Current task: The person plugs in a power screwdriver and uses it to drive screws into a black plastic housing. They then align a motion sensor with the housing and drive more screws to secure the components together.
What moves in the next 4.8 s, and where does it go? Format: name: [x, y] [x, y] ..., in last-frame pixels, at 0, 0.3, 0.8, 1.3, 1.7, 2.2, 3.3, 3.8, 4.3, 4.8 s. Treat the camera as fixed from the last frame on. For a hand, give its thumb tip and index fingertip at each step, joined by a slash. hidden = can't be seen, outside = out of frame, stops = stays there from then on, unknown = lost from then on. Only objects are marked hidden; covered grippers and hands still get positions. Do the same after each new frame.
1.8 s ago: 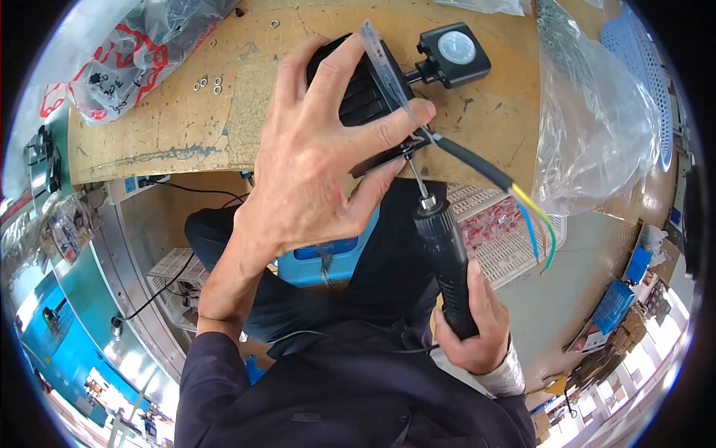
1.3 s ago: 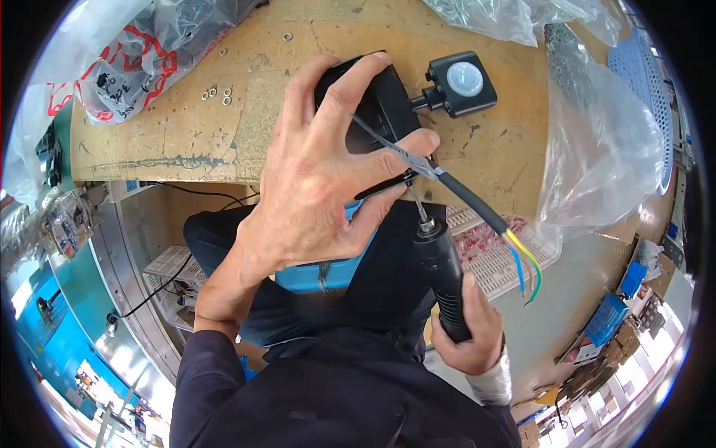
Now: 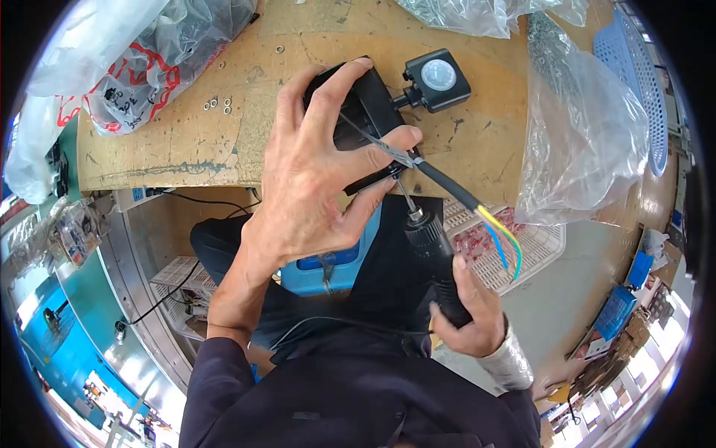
black power screwdriver: [434, 258] [442, 267] [443, 269] [438, 267] [434, 270] [489, 284] [482, 244] [464, 255] [436, 264] [408, 263]
black floodlight housing with motion sensor: [358, 118] [358, 118] [363, 116] [363, 117] [360, 115] [366, 113] [453, 92] stops
left hand: [370, 184]/[414, 141] [368, 185]/[409, 142] [370, 184]/[408, 141] [368, 185]/[410, 142] [370, 183]/[410, 138] [385, 173]/[385, 65] [246, 43]/[252, 28] [250, 59]/[270, 34] [229, 93]/[252, 58] [250, 91]/[267, 65]
right hand: [442, 307]/[457, 252] [443, 340]/[444, 256] [437, 337]/[453, 255] [433, 322]/[452, 257] [428, 341]/[442, 260] [467, 353]/[500, 274] [442, 306]/[493, 241] [443, 309]/[486, 250] [421, 325]/[457, 259] [396, 325]/[425, 259]

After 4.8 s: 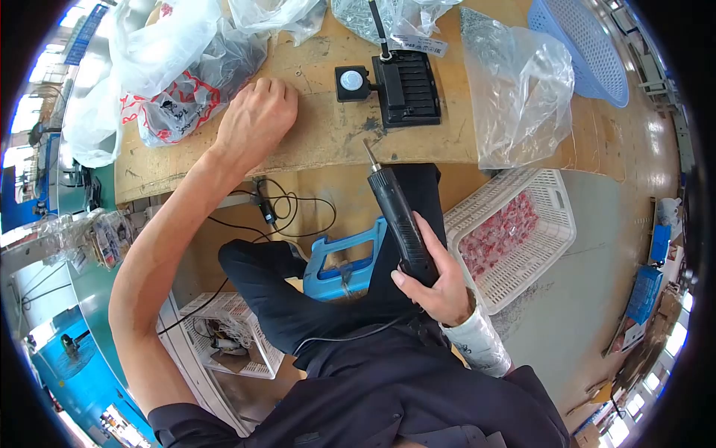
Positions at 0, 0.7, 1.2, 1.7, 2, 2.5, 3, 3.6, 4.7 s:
black power screwdriver: [401, 221] [381, 251] [385, 252] [388, 249] [420, 230] [433, 233] [433, 217] [432, 205] [452, 200]
small black screw: hidden [305, 172] [309, 172] [325, 165] [380, 140] [401, 141] [407, 119] [414, 114] [419, 110]
left hand: [270, 108]/[280, 89] [285, 164]/[306, 182] [289, 154]/[309, 176] [306, 155]/[323, 162] [281, 88]/[281, 82] [286, 81]/[296, 73] [280, 72]/[289, 62] [410, 98]/[414, 92] [394, 110]/[456, 75]
right hand: [400, 278]/[415, 218] [393, 315]/[399, 244] [399, 312]/[406, 238] [400, 318]/[402, 240] [415, 292]/[431, 226] [426, 291]/[445, 228] [426, 276]/[447, 213] [422, 260]/[442, 203] [447, 254]/[464, 195]

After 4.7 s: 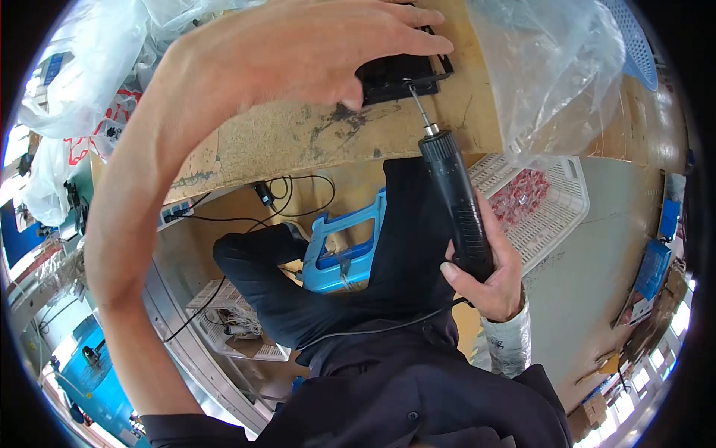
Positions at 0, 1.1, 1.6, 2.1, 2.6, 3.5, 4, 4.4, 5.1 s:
black power screwdriver: [456, 199] [482, 191] [473, 202] [466, 197] [470, 197] [483, 192] [491, 186] [492, 186] [498, 183]
black floodlight housing with motion sensor: [401, 62] [417, 65] [415, 66] [414, 67] [412, 66] [411, 63] [410, 63] [407, 64] [402, 69]
small black screw: [409, 84] [423, 85] [424, 91] [418, 84] [418, 84] [425, 85] [430, 89] stops
left hand: [370, 93]/[457, 37] [392, 89]/[449, 49] [397, 92]/[458, 52] [397, 92]/[459, 50] [413, 82]/[464, 65] [428, 84]/[461, 59] [420, 82]/[461, 64] [418, 73]/[461, 66] [434, 83]/[441, 72]
right hand: [449, 268]/[472, 192] [482, 260]/[497, 180] [471, 269]/[489, 193] [460, 265]/[481, 189] [464, 265]/[483, 189] [483, 257]/[499, 182] [494, 250]/[503, 175] [495, 250]/[504, 175] [504, 245]/[510, 173]

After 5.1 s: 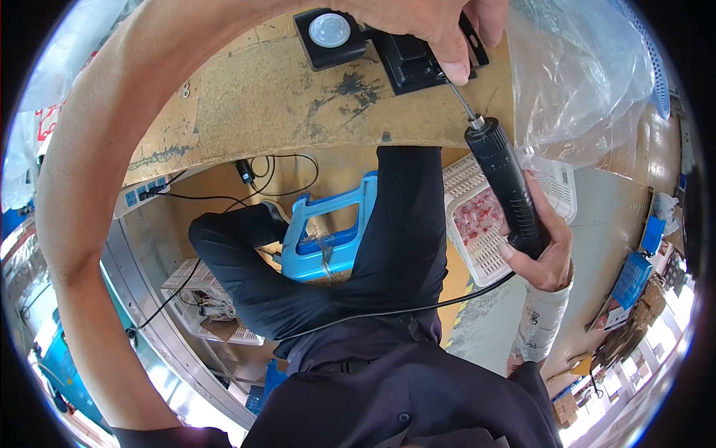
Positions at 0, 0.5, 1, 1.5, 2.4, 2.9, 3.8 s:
black power screwdriver: [507, 184] [512, 180] [517, 178] [522, 171] [527, 168] [529, 166] [488, 193]
black floodlight housing with motion sensor: [422, 47] [419, 47] [423, 52] [429, 42] [431, 44] [438, 44] [439, 42]
small black screw: [444, 76] [445, 80] [446, 83] [447, 76] [450, 84] [441, 90] [433, 88]
left hand: [480, 66]/[480, 56] [459, 78]/[480, 53] [439, 84]/[484, 45] [411, 66]/[494, 41] [426, 78]/[493, 59] [426, 80]/[494, 61] [423, 66]/[479, 27]
right hand: [507, 250]/[520, 175] [515, 246]/[526, 171] [523, 239]/[530, 170] [527, 233]/[535, 164] [538, 227]/[542, 163] [549, 220]/[548, 160] [484, 260]/[504, 182]

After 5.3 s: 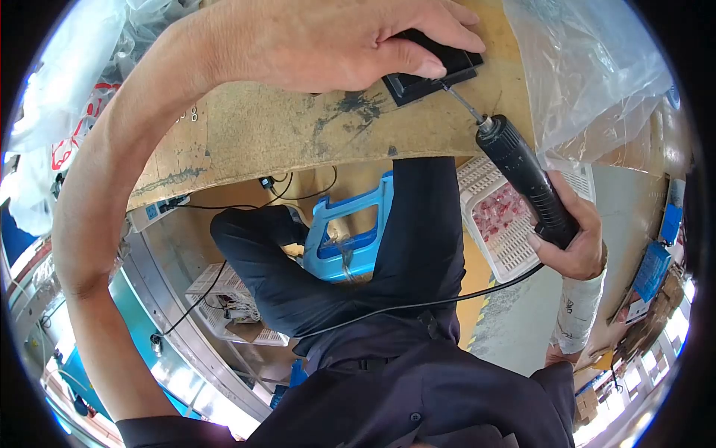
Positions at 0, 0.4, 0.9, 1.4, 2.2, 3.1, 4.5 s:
black power screwdriver: [526, 178] [534, 171] [520, 190] [485, 219] [481, 224] [466, 224] [460, 243]
black floodlight housing with motion sensor: [430, 56] [427, 57] [424, 55] [429, 56] [425, 63] [420, 66] [397, 30]
small black screw: [444, 85] [452, 80] [440, 90] [436, 93] [431, 96] [425, 99] [410, 74]
left hand: [432, 74]/[492, 45] [444, 87]/[472, 47] [415, 100]/[484, 49] [421, 95]/[485, 48] [407, 78]/[472, 47] [397, 80]/[465, 40] [451, 225]/[453, 225]
right hand: [538, 239]/[543, 168] [546, 236]/[549, 163] [528, 255]/[536, 180] [474, 286]/[501, 210] [476, 299]/[493, 219] [459, 277]/[497, 210] [455, 331]/[491, 240]

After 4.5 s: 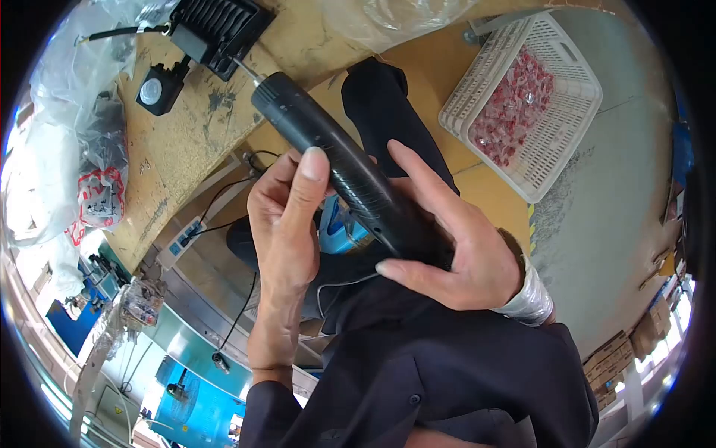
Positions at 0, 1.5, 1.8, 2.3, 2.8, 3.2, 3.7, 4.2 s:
black power screwdriver: [347, 168] [343, 147] [363, 142] [379, 142] [401, 132] [410, 127] [406, 125] [400, 125]
black floodlight housing with motion sensor: [222, 28] [222, 28] [222, 28] [229, 40] [234, 51] [238, 53] stops
small black screw: [233, 57] [233, 57] [233, 57] [249, 63] [263, 70] [255, 67] stops
left hand: [309, 154]/[346, 153] [120, 146]/[121, 126] [134, 48]/[140, 23] [156, 63]/[157, 30] [188, 96]/[195, 11] [186, 97]/[199, 17] [179, 81]/[196, 24] [184, 81]/[195, 20]
right hand: [391, 271]/[399, 150] [380, 225]/[370, 128] [384, 225]/[386, 131] [407, 211]/[395, 123] [435, 191]/[418, 112] [461, 187]/[422, 109] [459, 184]/[410, 92] [458, 177]/[405, 108]

